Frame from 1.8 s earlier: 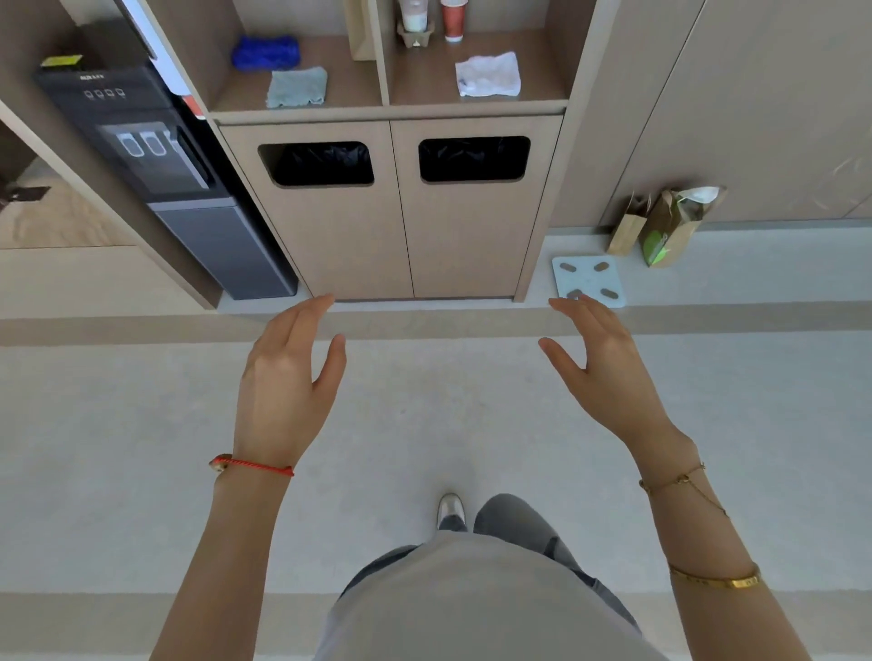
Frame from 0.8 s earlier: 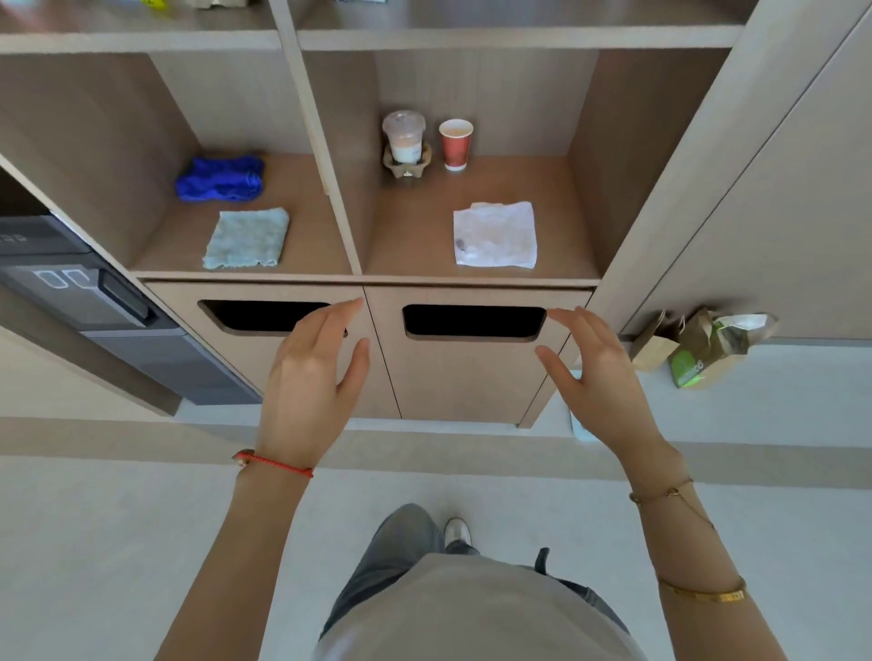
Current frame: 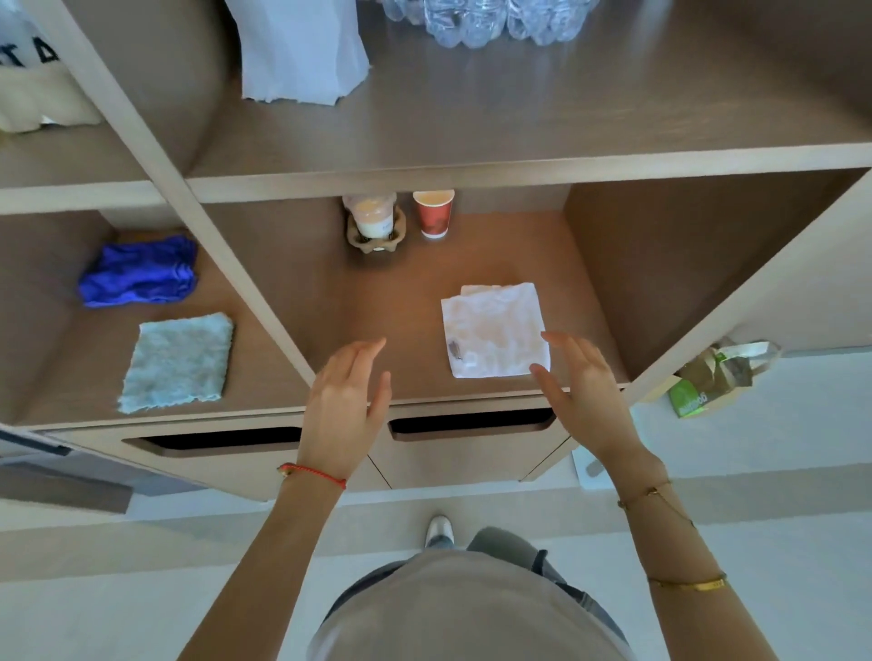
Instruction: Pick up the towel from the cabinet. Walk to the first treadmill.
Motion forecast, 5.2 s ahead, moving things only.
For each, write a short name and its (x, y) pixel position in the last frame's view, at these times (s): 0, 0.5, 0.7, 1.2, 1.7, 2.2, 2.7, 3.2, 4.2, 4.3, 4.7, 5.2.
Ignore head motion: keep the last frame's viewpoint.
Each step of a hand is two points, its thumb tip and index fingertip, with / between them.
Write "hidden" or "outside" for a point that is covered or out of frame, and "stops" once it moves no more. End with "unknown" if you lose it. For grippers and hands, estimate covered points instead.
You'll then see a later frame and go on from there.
white towel with label: (495, 330) (495, 330) (489, 330) (485, 331) (535, 357) (621, 466) outside outside hidden hidden hidden hidden
left hand: (379, 373)/(379, 343) (407, 366)/(401, 344) (414, 373)/(407, 347) (414, 377)/(410, 357) (431, 383)/(429, 367) (466, 428)/(477, 408) (582, 626)/(598, 593) outside unknown
right hand: (536, 366)/(544, 337) (498, 331)/(528, 296) (494, 339)/(526, 304) (502, 342)/(508, 324) (558, 365)/(562, 350) (643, 497)/(654, 480) outside outside unknown

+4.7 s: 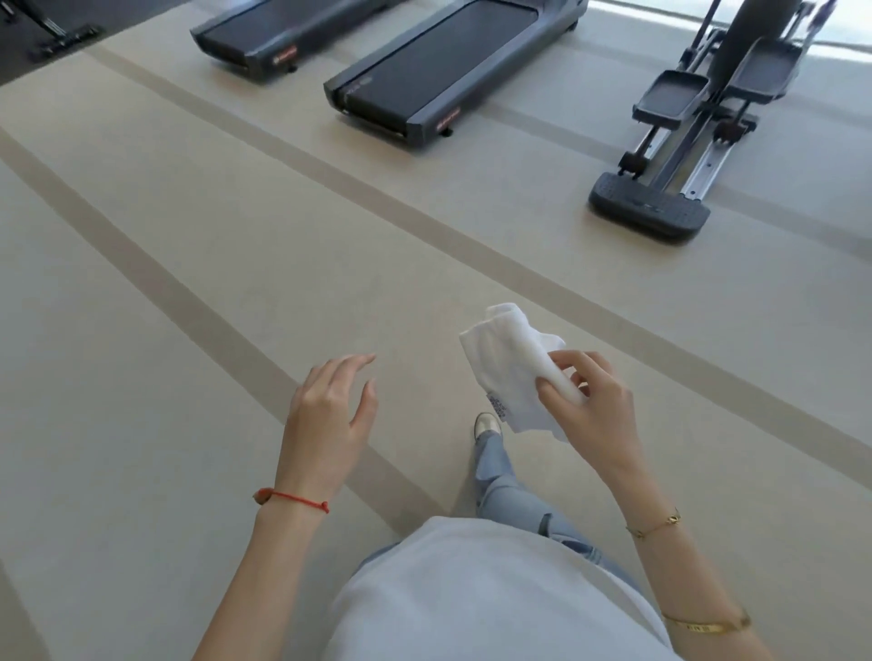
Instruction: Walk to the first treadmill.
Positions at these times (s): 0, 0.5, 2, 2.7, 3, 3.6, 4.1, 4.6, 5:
white towel with label: (512, 369) (545, 167) outside outside outside outside outside outside outside
left hand: (368, 382)/(371, 360) (433, 166)/(429, 166) outside outside outside outside outside outside outside
right hand: (545, 385)/(542, 372) (568, 177)/(568, 163) outside outside outside outside outside outside outside

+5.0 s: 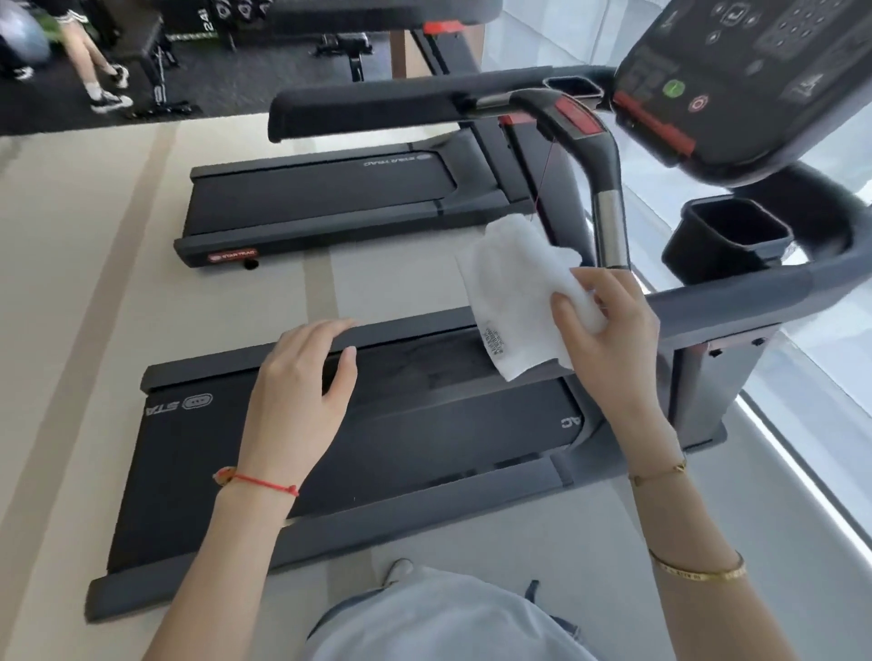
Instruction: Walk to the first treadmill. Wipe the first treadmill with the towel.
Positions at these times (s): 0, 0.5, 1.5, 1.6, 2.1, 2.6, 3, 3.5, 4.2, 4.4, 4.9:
white towel with label: (523, 294) (535, 333) (518, 355) (537, 347) (436, 367) (392, 372) (378, 371) (391, 368) (380, 373) (440, 355) (417, 364)
left hand: (347, 354)/(351, 327) (371, 371)/(369, 347) (341, 388)/(341, 364) (338, 388)/(338, 362) (304, 385)/(308, 358) (284, 387)/(296, 360) (284, 393)/(296, 364) (285, 390)/(298, 362) (283, 390)/(297, 363) (285, 388)/(297, 362) (323, 375)/(336, 355)
right hand: (563, 296)/(562, 282) (567, 324)/(567, 279) (490, 326)/(491, 330) (517, 317)/(531, 336) (395, 351)/(408, 333) (367, 333)/(396, 357) (348, 330)/(380, 362) (368, 333)/(384, 358) (353, 341)/(365, 351) (434, 312)/(438, 345) (398, 325)/(408, 342)

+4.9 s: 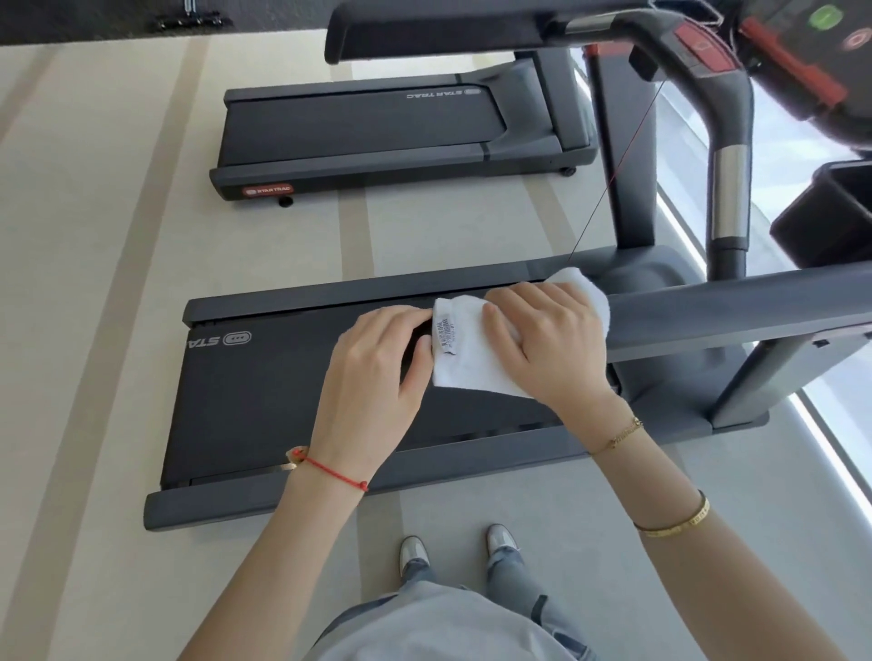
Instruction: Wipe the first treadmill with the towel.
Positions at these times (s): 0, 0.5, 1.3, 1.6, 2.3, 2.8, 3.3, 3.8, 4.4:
white towel with label: (512, 335) (658, 319) (691, 312) (595, 324) (548, 330) (480, 339) (474, 342) (563, 331) (733, 308)
left hand: (416, 338)/(427, 317) (520, 322)/(522, 307) (508, 320)/(498, 306) (461, 329)/(456, 307) (401, 343)/(389, 311) (387, 351)/(382, 318) (394, 355)/(390, 317) (474, 327)/(478, 317) (650, 300)/(657, 289)
right hand: (499, 291)/(501, 309) (656, 273)/(640, 292) (679, 261)/(683, 302) (577, 278)/(597, 314) (528, 284)/(538, 315) (448, 308)/(465, 324) (438, 309)/(456, 324) (547, 301)/(541, 294) (731, 274)/(704, 275)

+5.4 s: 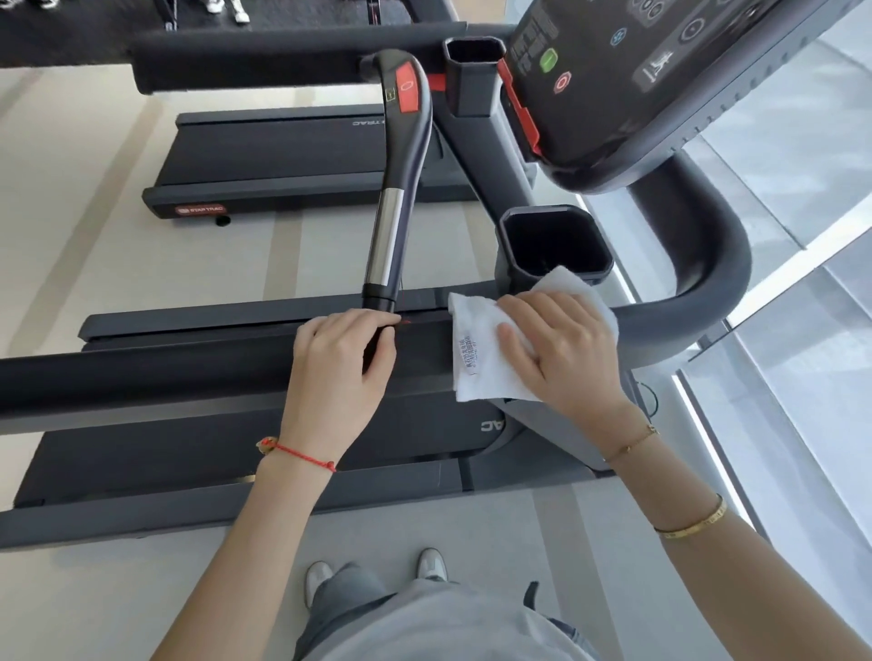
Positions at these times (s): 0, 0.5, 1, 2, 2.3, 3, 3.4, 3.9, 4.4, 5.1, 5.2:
white towel with label: (527, 338) (473, 343) (494, 340) (384, 346) (311, 355) (320, 359) (463, 346) (446, 347) (333, 347) (122, 371) (115, 373)
left hand: (383, 331)/(397, 324) (356, 334)/(367, 324) (349, 335)/(361, 325) (227, 347)/(249, 334) (200, 348)/(226, 337) (196, 352)/(222, 339) (266, 341)/(288, 331) (279, 340)/(292, 329) (159, 351)/(178, 338) outside outside
right hand: (512, 312)/(511, 300) (443, 313)/(448, 315) (469, 294)/(483, 323) (362, 312)/(372, 316) (284, 321)/(297, 319) (298, 330)/(313, 316) (446, 320)/(452, 303) (419, 316)/(427, 315) (311, 308)/(328, 335) (83, 338)/(121, 348) (70, 338)/(112, 339)

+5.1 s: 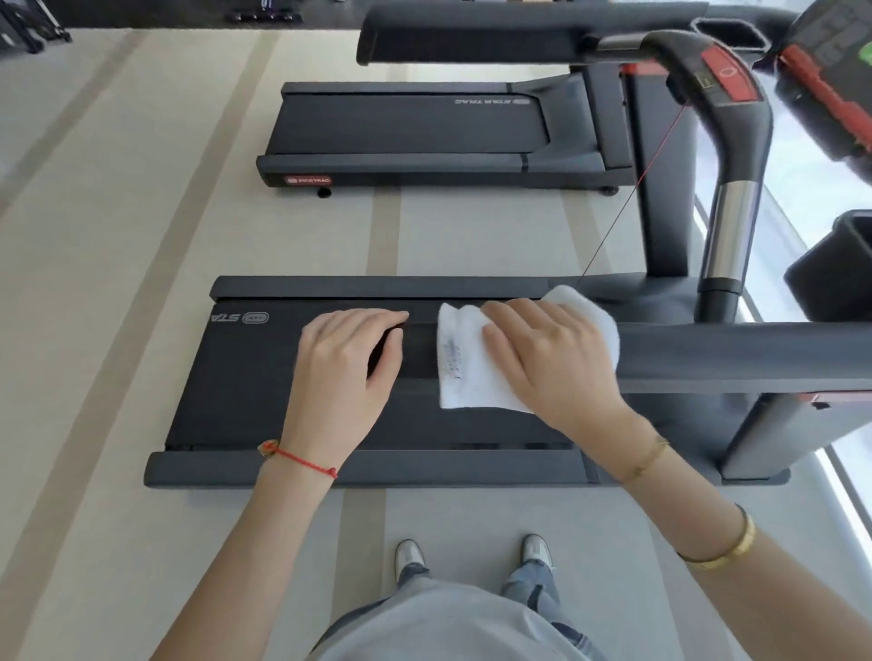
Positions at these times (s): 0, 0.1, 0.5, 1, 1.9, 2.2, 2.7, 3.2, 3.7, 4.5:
white towel with label: (520, 350) (529, 353) (406, 349) (445, 344) (597, 357) (744, 358) outside outside outside outside
left hand: (390, 329)/(400, 319) (385, 332)/(389, 317) (320, 334)/(335, 308) (319, 337)/(338, 317) (507, 336)/(513, 330) (661, 337)/(655, 331) (828, 342)/(801, 330) outside outside/(854, 241) outside/(837, 225)
right hand: (500, 317)/(500, 327) (505, 316)/(502, 318) (381, 305)/(395, 333) (424, 293)/(445, 325) (587, 327)/(578, 313) (740, 329)/(719, 313) outside outside outside outside

